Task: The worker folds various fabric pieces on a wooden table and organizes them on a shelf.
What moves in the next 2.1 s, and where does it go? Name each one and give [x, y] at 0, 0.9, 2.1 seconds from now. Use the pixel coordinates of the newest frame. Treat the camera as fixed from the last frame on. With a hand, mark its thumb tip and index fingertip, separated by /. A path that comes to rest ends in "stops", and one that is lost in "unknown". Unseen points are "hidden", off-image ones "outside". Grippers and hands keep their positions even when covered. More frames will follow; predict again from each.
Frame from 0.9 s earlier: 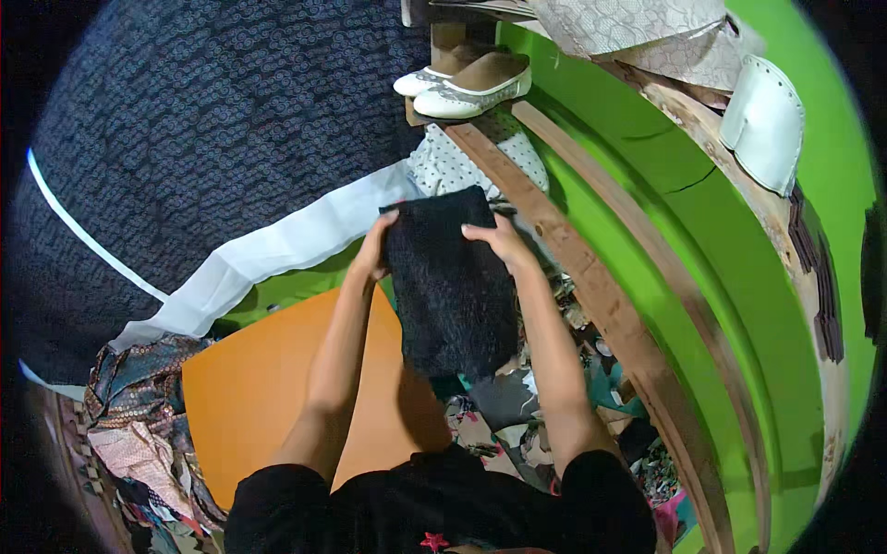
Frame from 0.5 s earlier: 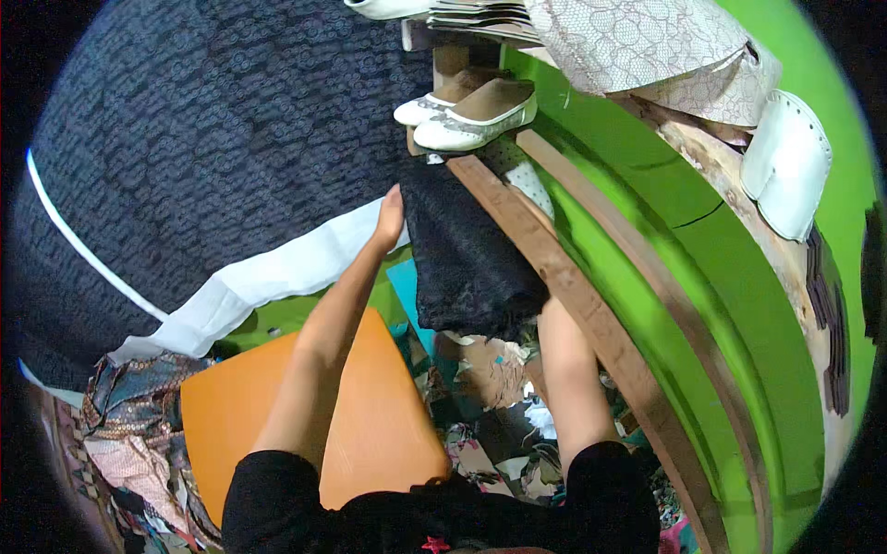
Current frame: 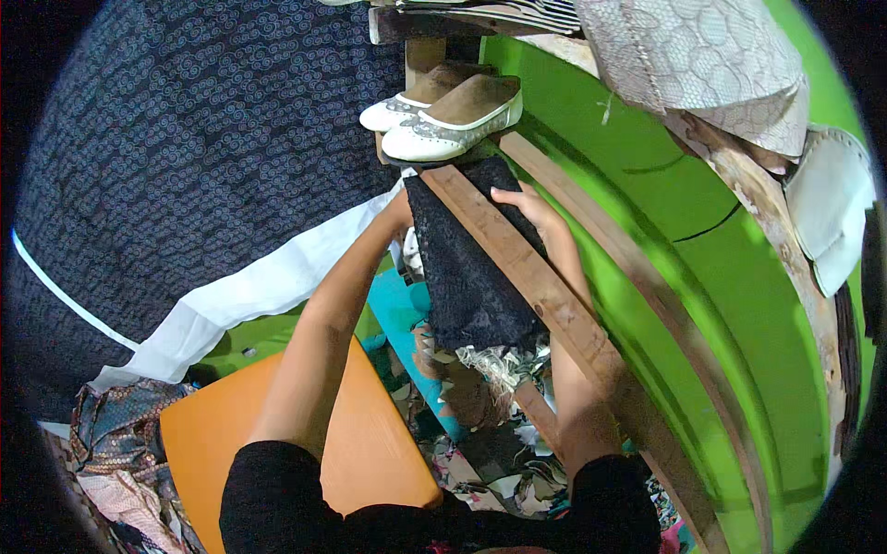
folded black lace fabric: [473, 253] [456, 234] [439, 197]
left hand: [433, 191]/[439, 177] [435, 222]/[445, 207] [431, 227]/[421, 234]
right hand: [486, 189]/[508, 177] [507, 176]/[532, 181] [511, 185]/[533, 187]

